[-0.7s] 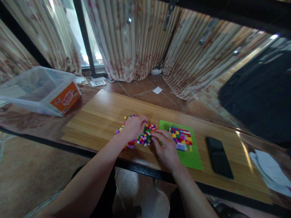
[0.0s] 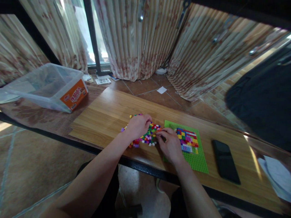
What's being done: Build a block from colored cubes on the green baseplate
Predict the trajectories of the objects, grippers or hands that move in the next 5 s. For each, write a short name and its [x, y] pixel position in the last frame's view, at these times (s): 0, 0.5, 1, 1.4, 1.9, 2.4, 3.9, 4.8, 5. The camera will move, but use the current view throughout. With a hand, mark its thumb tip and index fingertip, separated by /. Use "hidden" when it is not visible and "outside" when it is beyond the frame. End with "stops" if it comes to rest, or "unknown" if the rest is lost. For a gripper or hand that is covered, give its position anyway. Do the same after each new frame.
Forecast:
small yellow cube: hidden hidden hidden [161, 131] [192, 140] [186, 141] [187, 141] hidden hidden
right hand: [158, 136]/[155, 136] [156, 136]/[153, 137] [156, 134]/[152, 134] [163, 133]/[160, 132] [194, 143]/[191, 140] [187, 143]/[186, 142] [190, 143]/[187, 142] [171, 144]/[166, 141] [164, 143]/[159, 140]

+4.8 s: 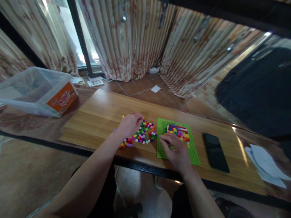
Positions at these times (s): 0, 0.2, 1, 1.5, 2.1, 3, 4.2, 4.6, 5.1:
small dark cube: hidden [154, 138] [159, 135] [196, 140] [188, 140] stops
right hand: [163, 141]/[158, 139] [157, 141]/[152, 138] [161, 136]/[158, 135] [197, 141]/[196, 139] [190, 143]/[187, 141] [189, 138]/[186, 139] [188, 137]/[185, 139] stops

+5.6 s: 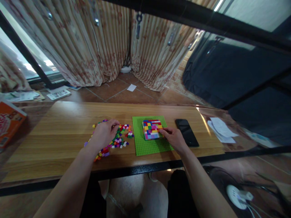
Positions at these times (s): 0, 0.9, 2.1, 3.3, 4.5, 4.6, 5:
left hand: [118, 126]/[120, 126] [116, 126]/[119, 127] [95, 122]/[96, 120] [108, 123]/[111, 123] stops
right hand: [159, 130]/[159, 131] [132, 145]/[128, 144] [93, 180]/[91, 156] [129, 136]/[124, 132] [131, 139]/[129, 138] stops

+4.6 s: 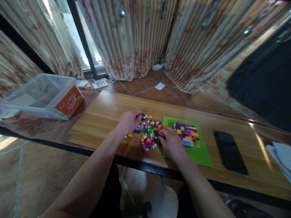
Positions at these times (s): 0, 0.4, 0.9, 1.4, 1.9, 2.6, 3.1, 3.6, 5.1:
small white cube: hidden hidden hidden hidden [152, 148] [152, 148] [157, 139] [167, 133] [185, 134]
right hand: [160, 136]/[158, 136] [160, 137]/[157, 135] [164, 132]/[159, 132] [162, 133]/[158, 134] [157, 145]/[155, 143] [154, 146]/[155, 146] [158, 141]/[157, 142] [168, 135]/[165, 135] [187, 134]/[186, 135]

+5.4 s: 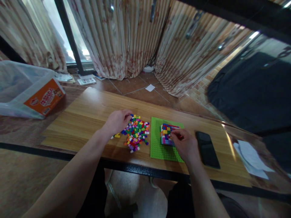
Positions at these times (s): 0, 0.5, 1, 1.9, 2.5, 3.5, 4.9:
small purple cube: hidden hidden hidden hidden hidden [138, 145] [167, 135]
right hand: [172, 133]/[171, 134] [173, 133]/[171, 135] [172, 133]/[171, 134] [161, 139]/[159, 137] [138, 152]/[136, 151] [141, 147]/[136, 146] [169, 136]/[167, 135]

